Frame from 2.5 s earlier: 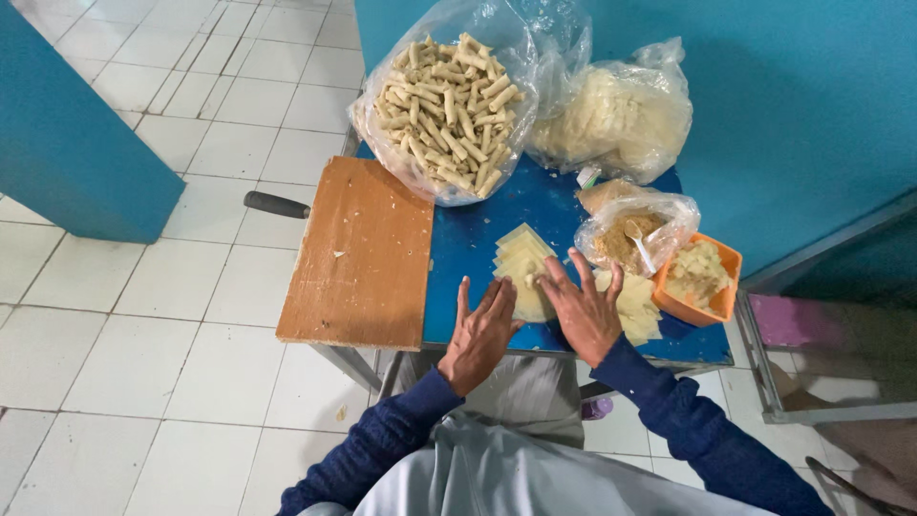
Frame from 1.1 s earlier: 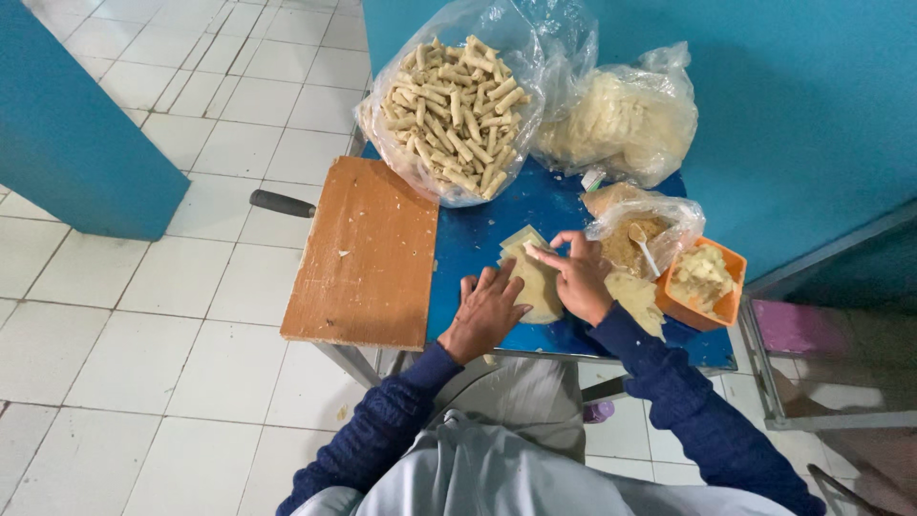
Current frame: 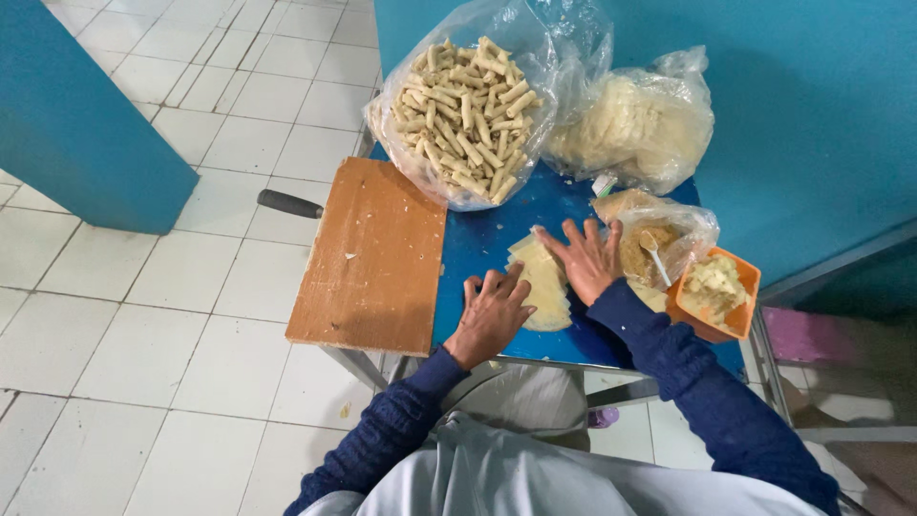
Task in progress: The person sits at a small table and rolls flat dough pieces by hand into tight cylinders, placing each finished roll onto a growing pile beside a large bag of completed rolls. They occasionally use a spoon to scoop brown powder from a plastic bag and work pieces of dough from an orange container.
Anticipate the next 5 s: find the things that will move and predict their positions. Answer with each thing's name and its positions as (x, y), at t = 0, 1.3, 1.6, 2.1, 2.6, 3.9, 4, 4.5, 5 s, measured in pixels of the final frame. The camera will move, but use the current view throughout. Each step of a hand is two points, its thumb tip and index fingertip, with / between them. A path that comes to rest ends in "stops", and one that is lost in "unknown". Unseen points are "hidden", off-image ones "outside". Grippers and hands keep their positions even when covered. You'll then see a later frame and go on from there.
left hand: (532, 311)/(527, 290) (528, 324)/(523, 299) (527, 323)/(521, 296) (525, 322)/(518, 295) (523, 322)/(517, 296) (524, 324)/(518, 298) (528, 324)/(518, 296) (535, 278)/(530, 245) (535, 277)/(528, 247)
right hand: (567, 243)/(530, 217) (575, 268)/(550, 232) (665, 290)/(661, 244) (685, 339)/(702, 301) (694, 343)/(715, 305) (686, 335)/(669, 324) (643, 323)/(614, 300) (554, 249)/(526, 221) (608, 250)/(590, 236)

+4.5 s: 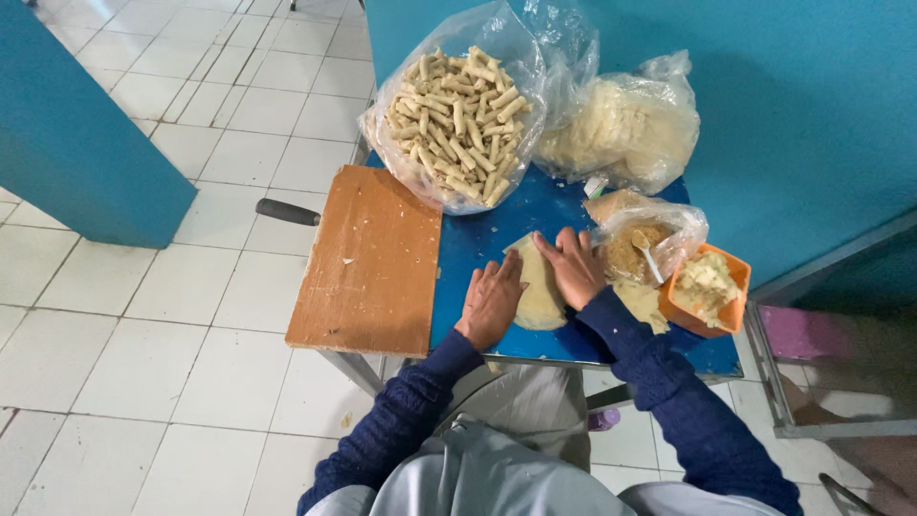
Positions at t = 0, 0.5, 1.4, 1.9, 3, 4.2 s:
small white plastic spoon: (649, 261) (645, 261) (638, 261) (639, 261) (635, 264) (551, 314)
left hand: (531, 280)/(525, 248) (532, 280)/(524, 250) (512, 319)/(502, 307) (514, 316)/(510, 310) (513, 314)/(515, 289) (506, 311)/(508, 286)
right hand: (550, 251)/(521, 224) (602, 251)/(585, 238) (650, 282)/(647, 270) (653, 284)/(657, 279) (646, 274)/(640, 261) (585, 324)/(564, 308)

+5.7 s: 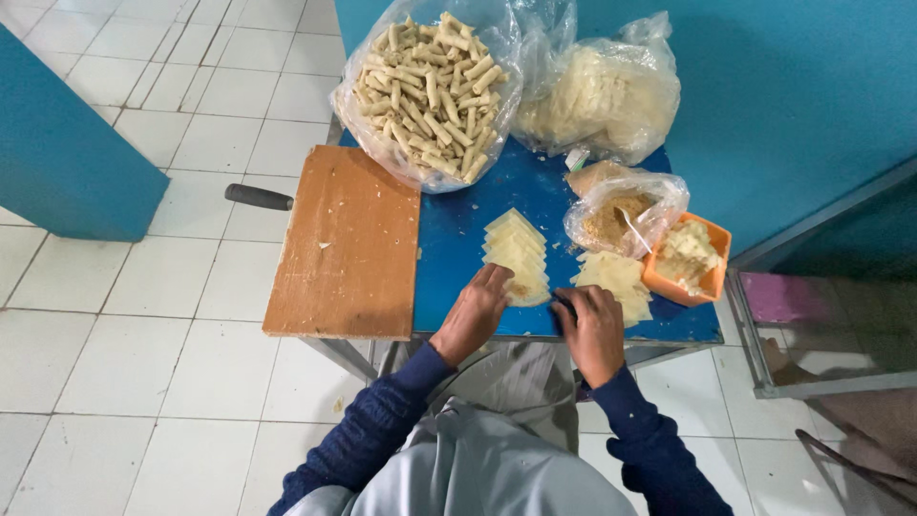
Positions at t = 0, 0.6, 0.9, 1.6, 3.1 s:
left hand: (504, 298)/(511, 275) (514, 311)/(515, 284) (515, 314)/(515, 287) (511, 283)/(515, 280) (512, 307)/(516, 287)
right hand: (554, 305)/(557, 292) (540, 298)/(538, 281) (531, 304)/(529, 279) (530, 289)/(525, 280) (536, 280)/(525, 249)

